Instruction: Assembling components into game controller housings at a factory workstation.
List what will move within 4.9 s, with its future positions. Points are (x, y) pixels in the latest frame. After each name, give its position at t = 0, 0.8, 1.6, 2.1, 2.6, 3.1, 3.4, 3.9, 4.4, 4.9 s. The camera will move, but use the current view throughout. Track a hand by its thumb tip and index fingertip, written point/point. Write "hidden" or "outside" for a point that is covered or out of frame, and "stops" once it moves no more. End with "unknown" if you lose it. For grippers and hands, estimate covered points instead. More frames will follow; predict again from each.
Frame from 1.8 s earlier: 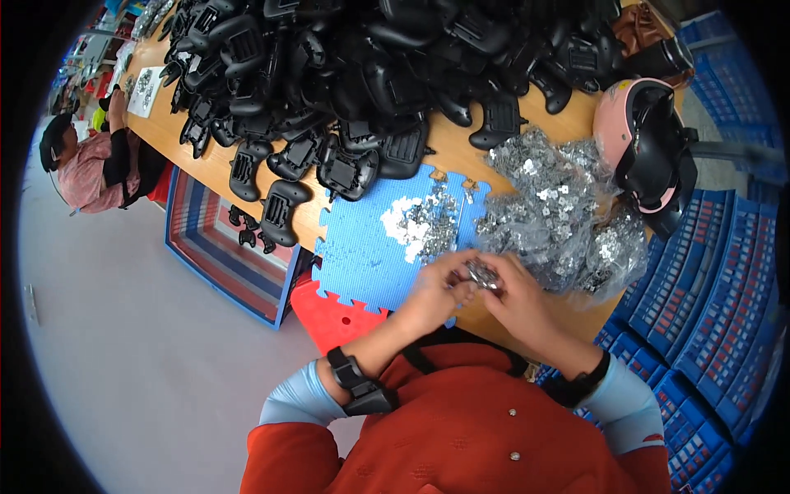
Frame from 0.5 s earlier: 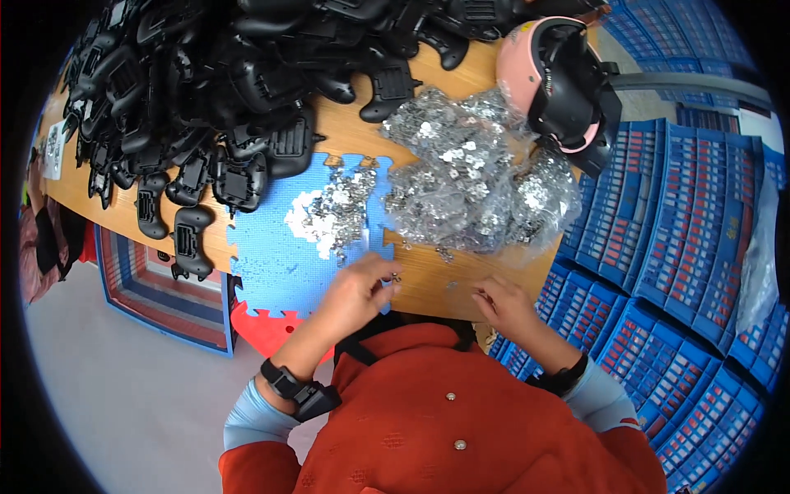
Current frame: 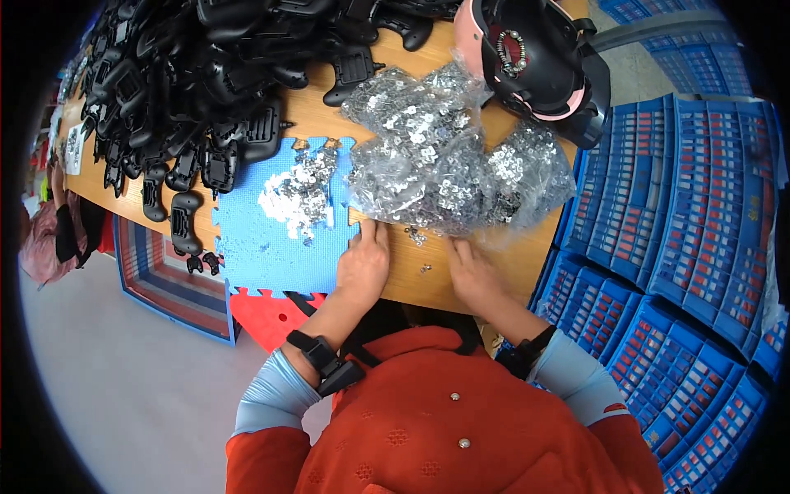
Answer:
small clear plastic bag of metal parts: (528, 179) (528, 179) (528, 179) (528, 179) (528, 179) (528, 179) (529, 176) (519, 177) (535, 188) (542, 194)
small cluster of loose metal clips: (416, 236) (421, 261) hidden hidden hidden hidden hidden hidden hidden hidden
left hand: (380, 254)/(377, 227) (412, 269)/(411, 240) (402, 285)/(402, 262) (371, 272)/(368, 262) (368, 260)/(368, 257) (433, 262)/(429, 257) (495, 241)/(482, 238) (480, 238)/(468, 245) (509, 215)/(496, 239) (522, 225)/(519, 248)
right hand: (460, 268)/(452, 239) (429, 280)/(424, 245) (420, 263)/(417, 258) (502, 225)/(502, 213) (391, 250)/(388, 238) (478, 269)/(477, 261) (507, 243)/(519, 221) (519, 247)/(516, 241) (559, 251)/(566, 252) (576, 255)/(586, 253)

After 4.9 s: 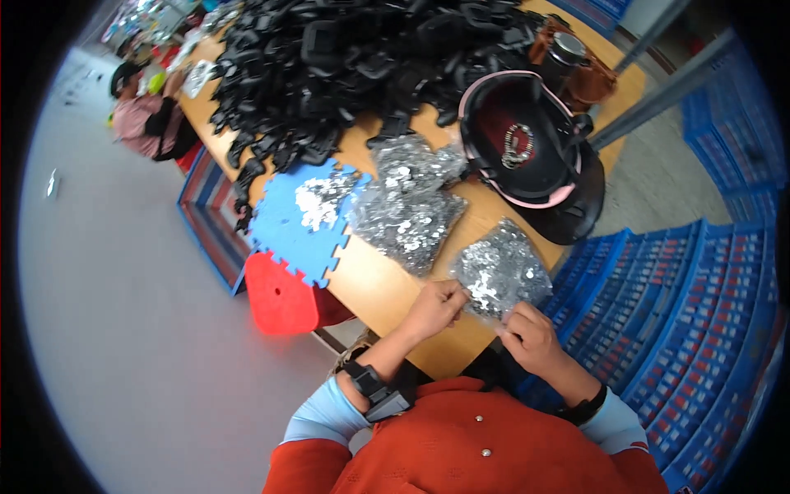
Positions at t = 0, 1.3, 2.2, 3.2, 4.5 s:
small clear plastic bag of metal parts: (500, 272) (529, 274) (533, 282) stops
left hand: (468, 289)/(459, 309) (326, 217)/(325, 211) (359, 178)/(364, 172) (347, 186)/(353, 181) (363, 184)/(368, 178)
right hand: (502, 330)/(511, 332) (553, 312)/(566, 322) (561, 321)/(573, 329) stops

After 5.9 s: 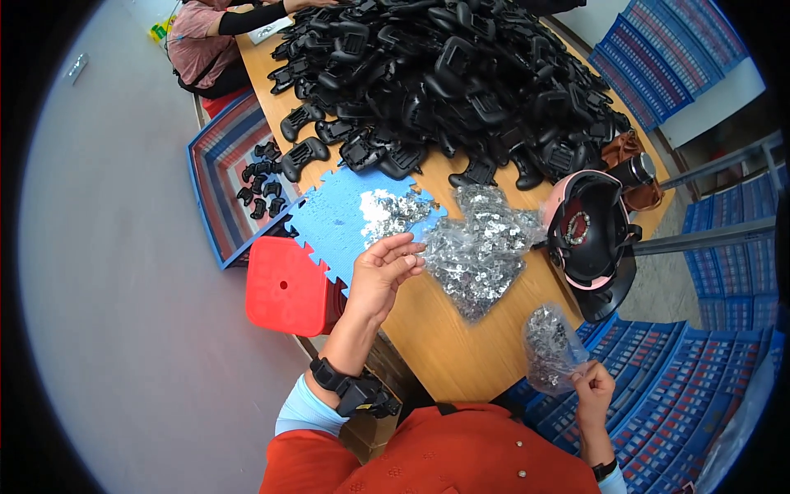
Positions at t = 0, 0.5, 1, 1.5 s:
small clear plastic bag of metal parts: (552, 350) (547, 356) (556, 360) (565, 381)
left hand: (412, 256)/(411, 236) (408, 240)/(410, 211) (451, 290)/(432, 242) (440, 322)/(428, 279)
right hand: (577, 376)/(583, 387) (572, 385)/(579, 397) (585, 383)/(591, 396) (595, 398)/(599, 409)

